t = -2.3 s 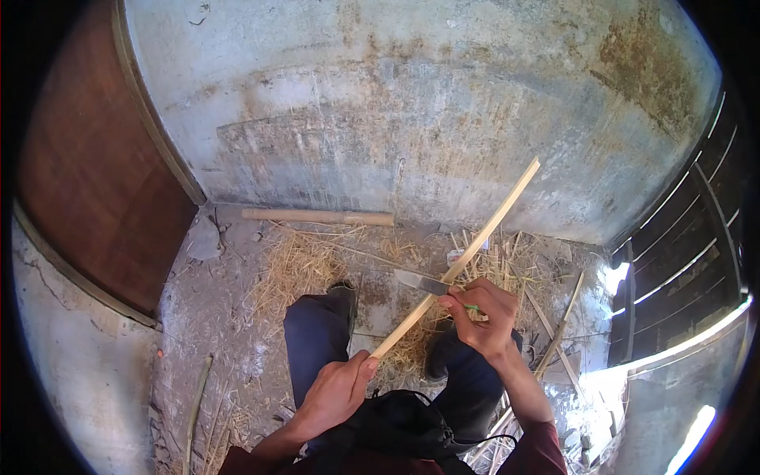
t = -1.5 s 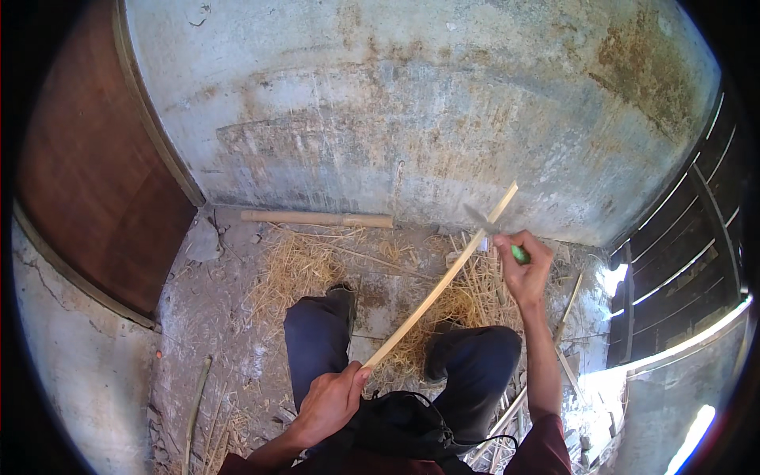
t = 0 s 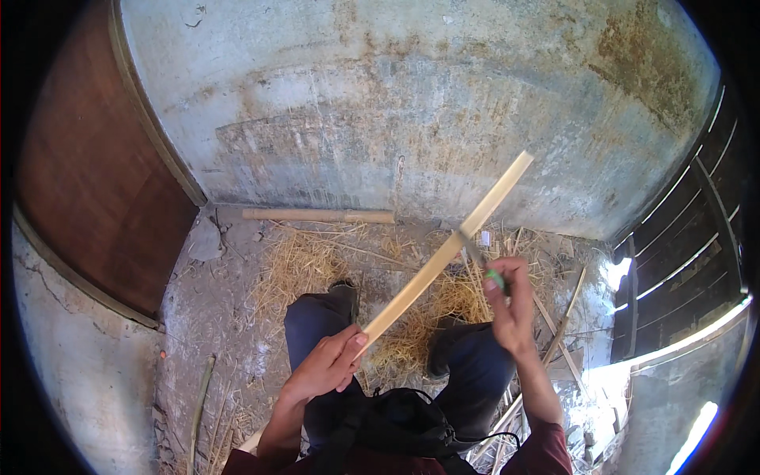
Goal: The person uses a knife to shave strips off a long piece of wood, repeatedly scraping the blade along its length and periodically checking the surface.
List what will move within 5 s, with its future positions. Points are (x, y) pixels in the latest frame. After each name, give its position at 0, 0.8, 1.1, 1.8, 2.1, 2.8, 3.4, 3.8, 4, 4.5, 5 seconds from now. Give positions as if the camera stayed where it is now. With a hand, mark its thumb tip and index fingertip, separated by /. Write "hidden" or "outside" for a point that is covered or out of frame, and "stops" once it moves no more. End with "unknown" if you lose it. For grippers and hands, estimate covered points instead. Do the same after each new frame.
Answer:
long pale bamboo strip: (413, 290) (433, 271) (438, 276) (439, 276) (439, 276) (437, 275) (412, 287) (419, 273) (418, 273) (416, 273) (417, 284)
green-handled knife: (482, 262) (410, 317) (408, 320) (413, 317) (420, 315) (426, 309) (502, 263) (452, 296) (450, 309) (454, 309) (471, 291)
left hand: (363, 335)/(359, 356) (381, 342)/(380, 343) (388, 346)/(383, 343) (387, 348)/(385, 357) (386, 347)/(386, 355) (383, 347)/(379, 363) (360, 357)/(359, 380) (365, 349)/(364, 362) (368, 351)/(367, 353) (366, 351)/(367, 370) (368, 361)/(369, 367)
right hand: (487, 279)/(492, 265) (408, 330)/(425, 324) (405, 334)/(423, 328) (409, 330)/(432, 329) (415, 326)/(439, 326) (421, 319)/(446, 320) (494, 252)/(503, 260) (448, 305)/(462, 294) (444, 318)/(465, 315) (445, 317)/(467, 318) (464, 300)/(484, 303)

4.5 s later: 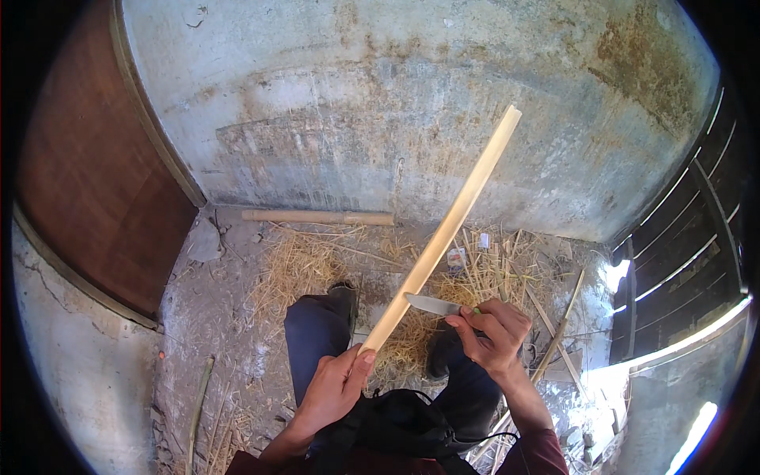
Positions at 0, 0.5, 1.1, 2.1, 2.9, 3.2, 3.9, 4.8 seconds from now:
long pale bamboo strip: (418, 274) (419, 286) (419, 284) (417, 272) (431, 301) (437, 303) (425, 296) (456, 288)
green-handled knife: (456, 310) (473, 293) (476, 288) (437, 314) (448, 296) (478, 275) (497, 260) (411, 350)
left hand: (369, 352)/(369, 370) (371, 362)/(371, 368) (368, 365)/(368, 372) (364, 346)/(362, 378) (384, 349)/(379, 376) (380, 385)/(362, 338) (359, 373)/(360, 382) (372, 358)/(367, 388)
right hand: (447, 318)/(469, 319) (466, 301)/(486, 305) (467, 294)/(486, 298) (428, 326)/(448, 302) (425, 307)/(413, 307) (451, 285)/(440, 293) (495, 273)/(495, 265) (408, 367)/(423, 352)

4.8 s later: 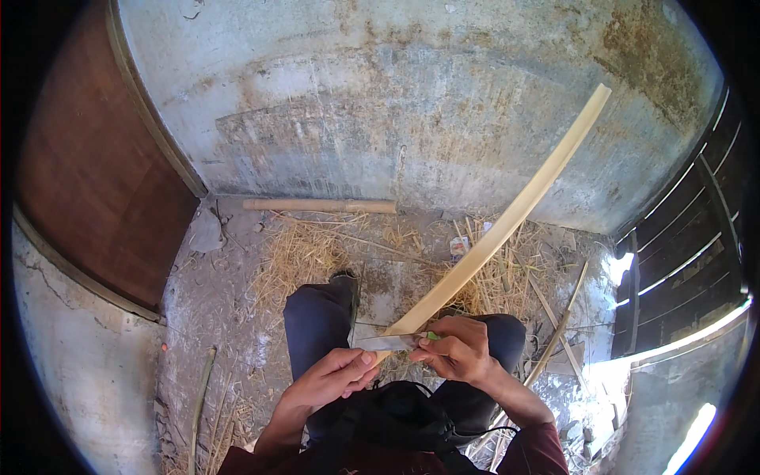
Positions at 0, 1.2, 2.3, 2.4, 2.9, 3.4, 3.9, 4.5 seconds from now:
long pale bamboo strip: (457, 278) (458, 270) (441, 279) (440, 280) (428, 272) (442, 264) (455, 271) (449, 278)
green-handled knife: (411, 342) (428, 328) (507, 242) (508, 244) (486, 244) (422, 319) (432, 314) (493, 262)
left hand: (370, 350)/(366, 380) (366, 353)/(356, 388) (353, 359)/(346, 393) (352, 361)/(345, 396) (341, 359)/(337, 390) (355, 348)/(350, 380) (368, 353)/(358, 383) (360, 363)/(349, 394)
right hand: (407, 359)/(422, 344) (422, 337)/(448, 338) (482, 264)/(498, 274) (491, 255)/(506, 267) (481, 255)/(496, 260) (418, 335)/(442, 324) (424, 325)/(448, 321) (477, 271)/(494, 281)

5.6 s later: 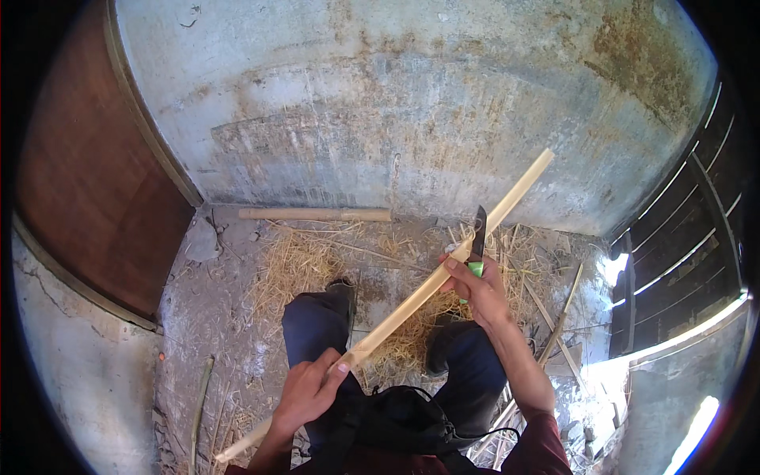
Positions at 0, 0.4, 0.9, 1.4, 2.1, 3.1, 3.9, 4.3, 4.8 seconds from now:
long pale bamboo strip: (418, 298) (407, 294) (419, 292) (443, 288) (449, 285) (435, 275) (448, 286) (451, 291) (445, 301)
green-handled knife: (477, 253) (473, 262) (477, 293) (427, 320) (433, 319) (459, 312) (487, 277) (479, 290) (480, 289)
left hand: (346, 365)/(336, 369) (385, 337)/(362, 302) (392, 330)/(386, 317) (399, 342)/(395, 327) (396, 347)/(394, 335) (382, 347)/(378, 339) (388, 355)/(385, 350) (381, 359)/(380, 365) (381, 371)/(372, 376)
right hand: (447, 260)/(440, 259) (445, 268)/(436, 262) (470, 291)/(479, 278) (420, 335)/(439, 326) (425, 330)/(452, 328) (452, 324)/(472, 320) (482, 289)/(500, 292) (469, 301)/(493, 301) (470, 297)/(493, 300)

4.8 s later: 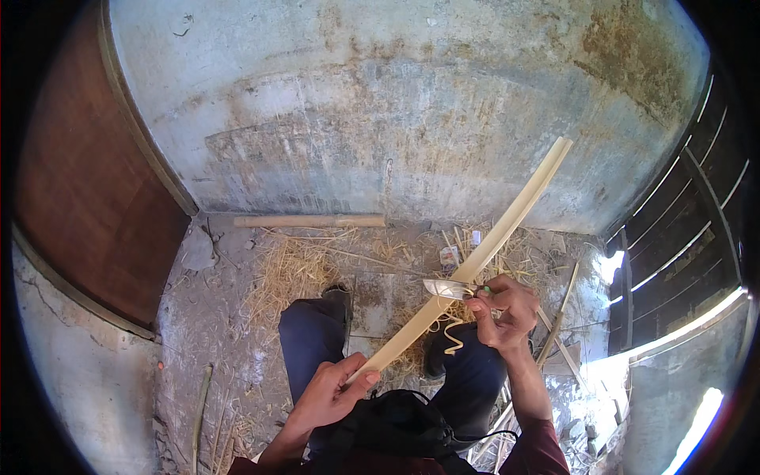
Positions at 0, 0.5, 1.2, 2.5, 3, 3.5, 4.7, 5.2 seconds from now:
long pale bamboo strip: (438, 304) (425, 310) (358, 330) (402, 298) (396, 275) (404, 279) (403, 277) (395, 294)
green-handled knife: (471, 291) (514, 234) (511, 225) (478, 232) (425, 278) (407, 291) (416, 277) (451, 243)
left hand: (376, 374)/(368, 380) (364, 381)/(354, 391) (333, 366)/(321, 374) (383, 321)/(376, 327) (376, 309)/(373, 315) (387, 310)/(387, 327) (380, 309)/(378, 337) (371, 325)/(369, 353)
right hand: (462, 299)/(485, 301) (513, 239)/(523, 252) (512, 223)/(521, 222) (454, 237)/(442, 241) (424, 286)/(441, 269) (405, 305)/(422, 295) (415, 284)/(436, 285) (444, 253)/(458, 259)

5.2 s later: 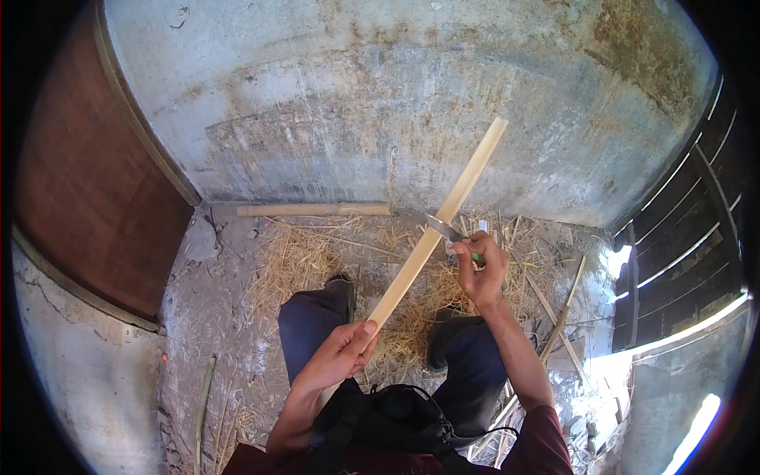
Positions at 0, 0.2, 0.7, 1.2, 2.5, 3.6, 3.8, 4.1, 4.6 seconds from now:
long pale bamboo strip: (397, 290) (395, 295) (384, 316) (370, 304) (404, 286) (407, 280) (413, 277) (418, 274) (421, 273)
green-handled knife: (456, 236) (463, 235) (497, 208) (451, 241) (435, 266) (433, 270) (426, 280) (428, 280) (433, 278)
left hand: (371, 322)/(368, 350) (367, 329)/(364, 357) (350, 352)/(347, 378) (351, 331)/(351, 350) (373, 319)/(369, 349) (378, 315)/(373, 344) (385, 311)/(378, 336) stops
right hand: (449, 247)/(463, 254) (463, 237)/(475, 245) (497, 211)/(504, 223) (448, 249)/(464, 242) (426, 275)/(443, 271) (432, 275)/(428, 261) (433, 280)/(428, 270) (433, 281)/(431, 272) (436, 275)/(436, 267)

